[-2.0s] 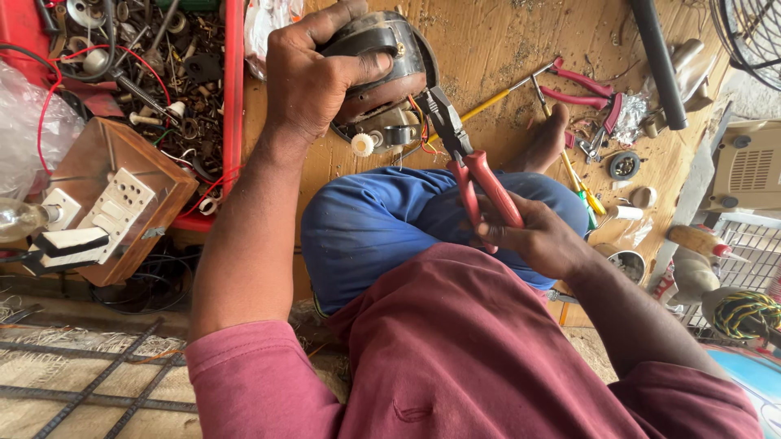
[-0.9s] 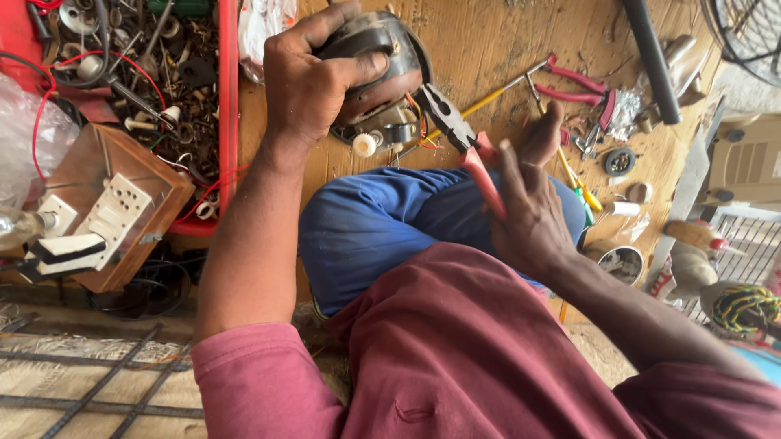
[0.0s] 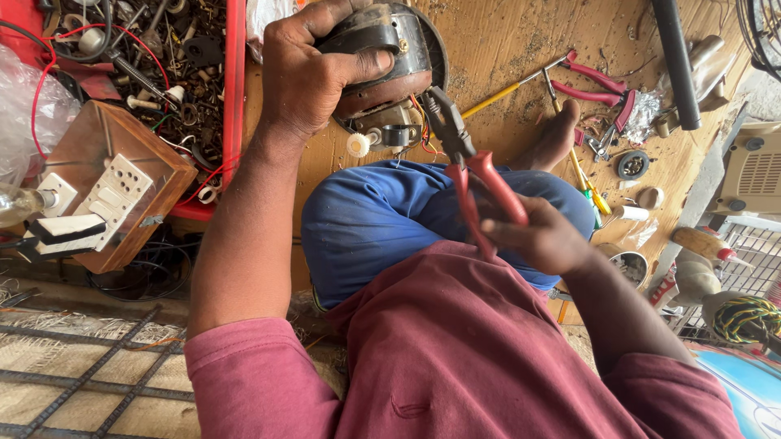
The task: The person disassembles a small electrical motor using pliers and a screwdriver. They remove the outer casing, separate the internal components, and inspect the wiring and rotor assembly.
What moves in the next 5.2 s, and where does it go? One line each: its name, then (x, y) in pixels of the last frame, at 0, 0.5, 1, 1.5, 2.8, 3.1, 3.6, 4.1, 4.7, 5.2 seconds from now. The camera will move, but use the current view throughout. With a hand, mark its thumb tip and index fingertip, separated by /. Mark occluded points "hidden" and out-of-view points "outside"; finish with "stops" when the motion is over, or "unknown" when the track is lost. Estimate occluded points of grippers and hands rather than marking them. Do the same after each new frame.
small black and brown electric motor: (382, 71) (381, 68) (379, 68) (395, 73) (410, 74) stops
large red-handled combination pliers: (466, 162) (464, 162) (466, 164) (508, 131) (483, 68) stops
left hand: (381, 63)/(375, 16) (380, 62)/(368, 3) (377, 65)/(370, 14) (402, 63)/(369, 10) (456, 35)/(399, 0) (451, 40)/(401, 8) (444, 47)/(403, 12) (444, 50)/(402, 13) (448, 44)/(410, 43) (445, 46)/(408, 42)
right hand: (489, 229)/(465, 184) (499, 224)/(467, 187) (504, 224)/(466, 196) (510, 188)/(516, 157) (458, 75)/(448, 79) (463, 70)/(450, 75) (458, 81)/(448, 81) (461, 78)/(456, 75) (465, 76)/(454, 80) (468, 72)/(467, 66)

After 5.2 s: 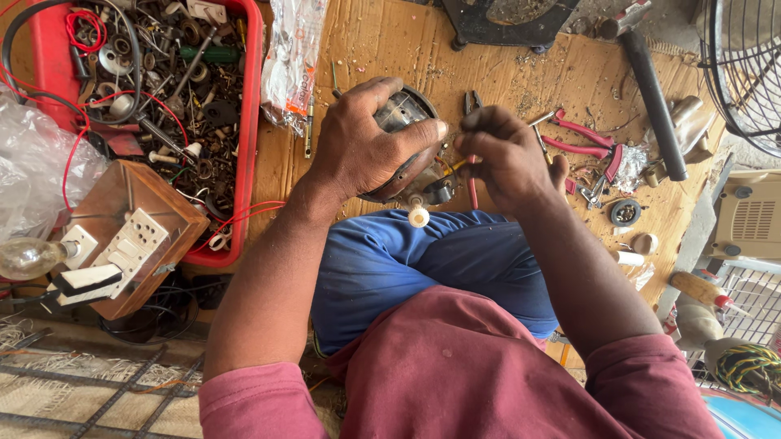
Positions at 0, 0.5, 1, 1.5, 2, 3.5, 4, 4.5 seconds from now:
left hand: (436, 130)/(403, 120) (435, 131)/(401, 100) (430, 133)/(404, 104) (429, 133)/(406, 105) (432, 132)/(399, 89) unknown
right hand: (460, 140)/(459, 133) (457, 140)/(445, 141) (444, 154)/(436, 152) (446, 152)/(438, 160) (446, 150)/(441, 152) (440, 142)/(439, 147) (452, 146)/(446, 137) (446, 147)/(453, 130)

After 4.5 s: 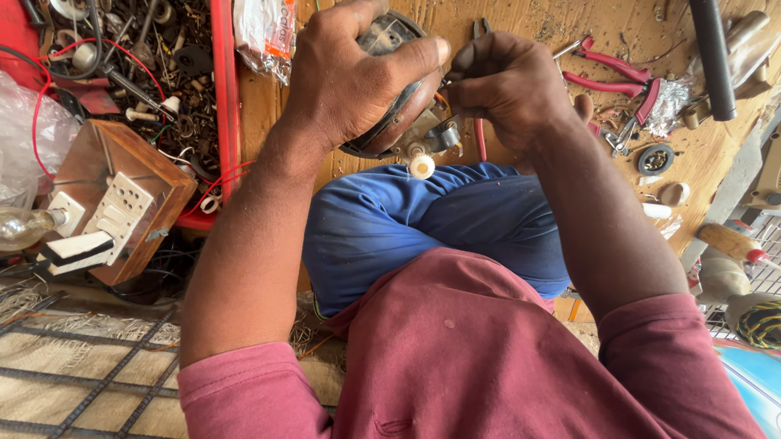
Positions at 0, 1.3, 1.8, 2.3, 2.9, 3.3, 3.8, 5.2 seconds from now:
small black and brown electric motor: (398, 88) (403, 85) (395, 81) (384, 112) (386, 20) (392, 22) (400, 45) (393, 83)
large red-handled combination pliers: (489, 69) (489, 69) (489, 69) (496, 74) (534, 86) (483, 131) (479, 150) (476, 175)
left hand: (430, 49)/(400, 59) (416, 32)/(401, 50) (423, 78)/outside (381, 208)/(356, 48) (425, 32)/outside (437, 21)/outside (453, 65)/(336, 2) (459, 119)/(342, 54)
right hand: (447, 87)/(454, 65) (612, 55)/(621, 51) (528, 79)/(536, 71) (483, 116)/(488, 99) (508, 149)/(492, 155) (485, 197)/(479, 182) (475, 229)/(479, 204) (484, 274)/(484, 221)

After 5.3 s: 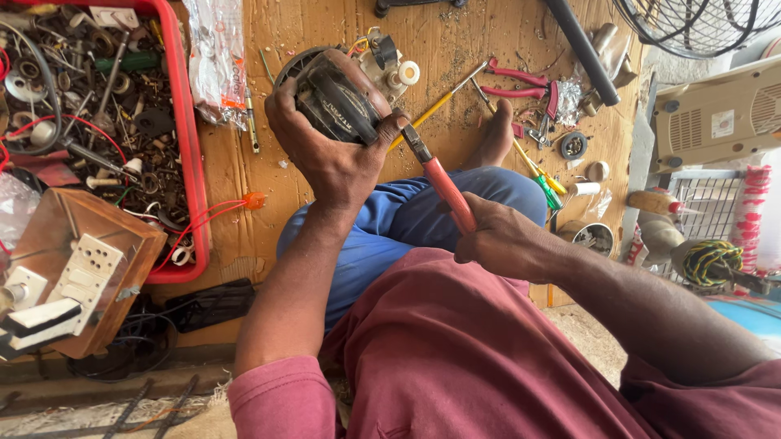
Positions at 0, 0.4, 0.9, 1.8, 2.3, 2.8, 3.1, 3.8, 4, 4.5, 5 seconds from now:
small black and brown electric motor: (347, 95) (349, 101) (339, 93) (342, 94) (349, 98) (346, 97) (348, 95) (347, 94) (345, 92) (343, 87) (328, 78)
large red-handled combination pliers: (431, 163) (433, 171) (435, 166) (433, 161) (433, 168) (423, 169) (425, 170) (422, 170) (421, 171) (418, 169) (411, 155)
left hand: (407, 121)/(300, 78) (409, 133)/(298, 87) (402, 125)/(292, 69) (377, 145)/(305, 50) (380, 148)/(313, 58) (374, 139)/(312, 55) (376, 136)/(313, 54) (372, 134)/(312, 50) (368, 134)/(310, 50) (363, 128)/(326, 67) (351, 118)/(309, 53)
right hand: (456, 255)/(444, 207) (460, 245)/(459, 213) (456, 234)/(450, 187) (450, 223)/(449, 191) (442, 238)/(442, 202) (446, 259)/(433, 229) (444, 255)/(455, 205) (446, 237)/(446, 221) (444, 236)/(444, 222) (442, 231)/(438, 216) (423, 206)/(416, 182)

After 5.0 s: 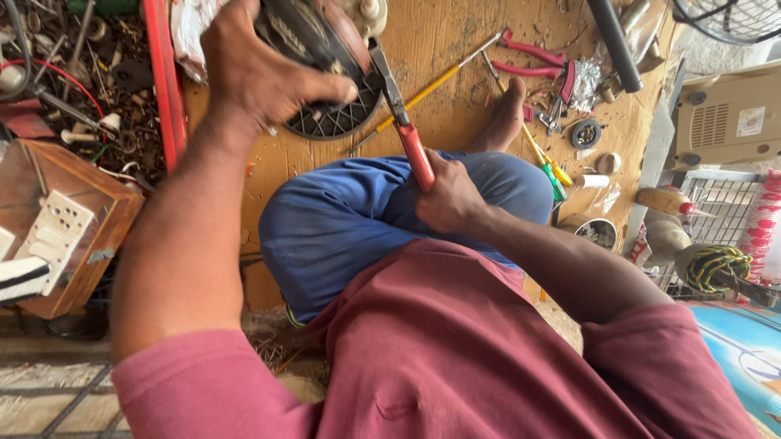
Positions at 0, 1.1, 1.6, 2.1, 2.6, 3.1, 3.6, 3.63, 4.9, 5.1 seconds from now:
small black and brown electric motor: (317, 34) (326, 37) (334, 43) (334, 38) (311, 22) (337, 50) (297, 68) (296, 63) (335, 59) (341, 50)
large red-handled combination pliers: (406, 129) (421, 113) (426, 115) (426, 123) (414, 101) (490, 133) (476, 126) (473, 127) (521, 135) (443, 169)
left hand: (341, 82)/(297, 3) (360, 84)/outside (363, 86)/outside (363, 83)/outside (338, 72)/outside (356, 84)/outside (347, 95)/(242, 61) (342, 87)/(240, 52) (367, 34)/outside (362, 3)/outside
right hand: (418, 186)/(413, 161) (459, 213)/(442, 156) (460, 216)/(459, 198) (450, 213)/(448, 191) (407, 122)/(396, 88) (505, 185)/(495, 160) (459, 181)/(456, 195) (458, 181)/(455, 193) (526, 210)/(506, 205) (483, 230)/(461, 222)

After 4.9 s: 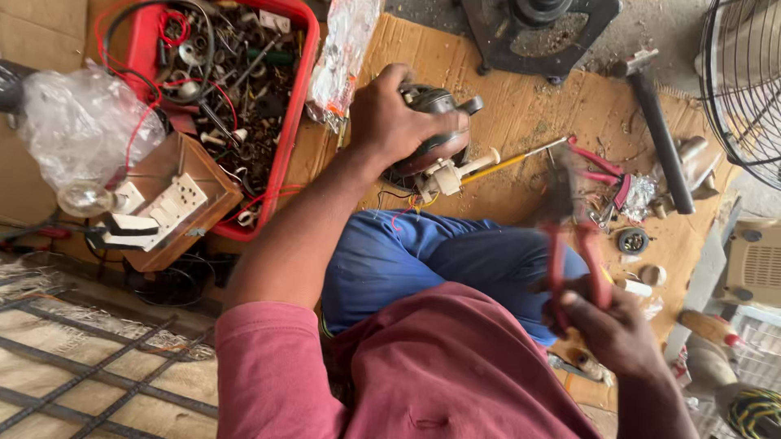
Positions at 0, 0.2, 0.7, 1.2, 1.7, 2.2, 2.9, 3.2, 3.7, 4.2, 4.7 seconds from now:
small black and brown electric motor: (430, 134) (437, 129) (439, 130) (439, 130) (441, 130) (450, 126) stops
large red-handled combination pliers: (570, 228) (493, 240) (476, 227) (471, 227) (474, 230) (505, 219) (483, 225) (512, 217) (488, 228) (488, 223) (501, 221)
left hand: (461, 122)/(421, 87) (463, 101)/(440, 91) (466, 102)/(446, 96) (465, 105)/(446, 97) (468, 103)/(448, 95) (480, 99)/(454, 86) (469, 104)/(450, 95) (479, 96)/(453, 88) (473, 100)/(452, 91) stops
right hand: (563, 296)/(545, 287) (519, 303)/(499, 291) (508, 287)/(478, 277) (517, 285)/(483, 282) (511, 316)/(497, 304) (522, 285)/(511, 258) (532, 289)/(495, 276) (527, 278)/(524, 259) (519, 290)/(488, 273) (546, 276)/(502, 279) (517, 285)/(508, 258)

